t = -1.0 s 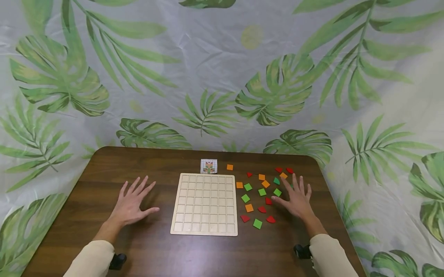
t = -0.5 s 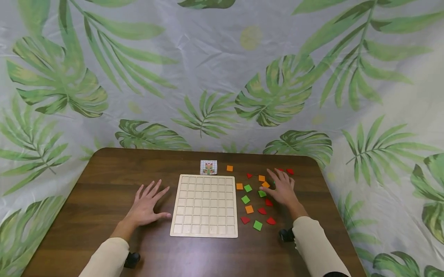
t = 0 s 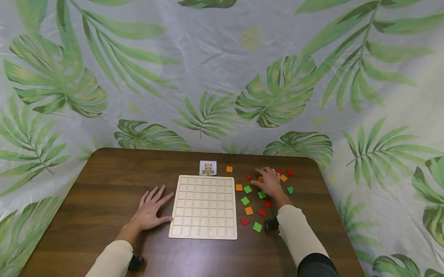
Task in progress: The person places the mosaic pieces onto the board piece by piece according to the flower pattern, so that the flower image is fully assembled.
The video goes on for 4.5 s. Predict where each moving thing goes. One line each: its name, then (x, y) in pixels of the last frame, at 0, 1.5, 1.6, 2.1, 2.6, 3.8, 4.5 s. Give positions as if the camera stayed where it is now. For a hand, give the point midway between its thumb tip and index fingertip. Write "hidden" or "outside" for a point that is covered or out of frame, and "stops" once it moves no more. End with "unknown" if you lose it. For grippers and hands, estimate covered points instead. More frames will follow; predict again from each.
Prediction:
small red triangle tile: (249, 177) (249, 177) (249, 177) (250, 176) (249, 175) (236, 181) (219, 185)
right hand: (256, 174) (250, 177) (250, 176) (251, 176) (250, 177) (238, 181) (223, 183)

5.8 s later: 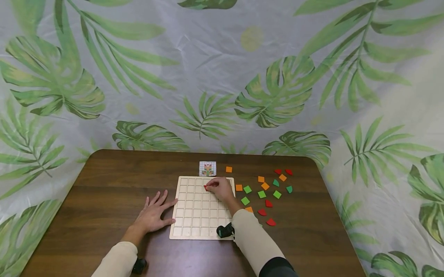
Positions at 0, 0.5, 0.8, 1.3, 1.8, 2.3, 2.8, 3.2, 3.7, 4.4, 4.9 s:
right hand: (209, 186) (209, 186) (208, 188) (208, 187) (209, 187) (209, 187) (209, 187) (216, 183) (246, 189) (269, 201) (269, 202)

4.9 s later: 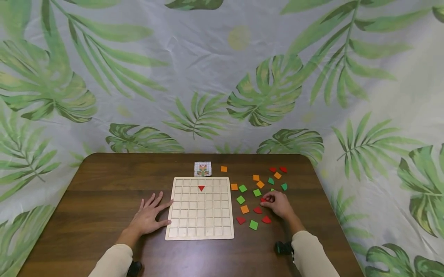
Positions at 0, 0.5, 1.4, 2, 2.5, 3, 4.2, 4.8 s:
red quarter-circle tile: (263, 200) (263, 200) (257, 196) (248, 191) (236, 186) (225, 184) (209, 187) (209, 189)
right hand: (264, 200) (264, 201) (259, 195) (250, 190) (239, 185) (229, 183) (212, 184) (211, 186)

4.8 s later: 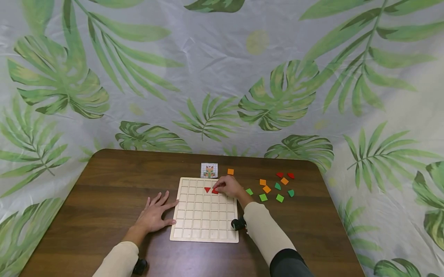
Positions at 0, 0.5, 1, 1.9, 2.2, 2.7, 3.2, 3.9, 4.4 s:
right hand: (217, 188) (217, 189) (217, 189) (224, 185) (239, 187) (258, 202) (264, 213) stops

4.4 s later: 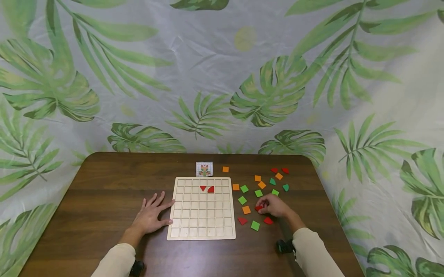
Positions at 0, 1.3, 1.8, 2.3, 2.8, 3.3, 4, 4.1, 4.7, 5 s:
red quarter-circle tile: (258, 208) (246, 196) (238, 193) (231, 189) (221, 184) (208, 184) (197, 186) (196, 186) (194, 189) (194, 189)
right hand: (259, 208) (247, 195) (240, 192) (233, 188) (223, 184) (212, 183) (201, 183) (200, 184) (198, 187) (198, 188)

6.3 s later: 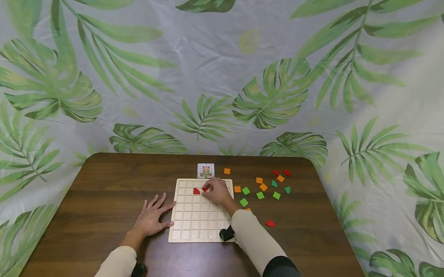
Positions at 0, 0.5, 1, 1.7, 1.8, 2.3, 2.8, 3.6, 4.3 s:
orange square tile: (264, 187) (264, 187) (264, 187) (264, 187) (264, 187) (264, 186) (264, 186) (261, 182) (238, 186)
right hand: (206, 190) (217, 189) (237, 187) (259, 187) (261, 187) (266, 186) (266, 186) (261, 183) (241, 186)

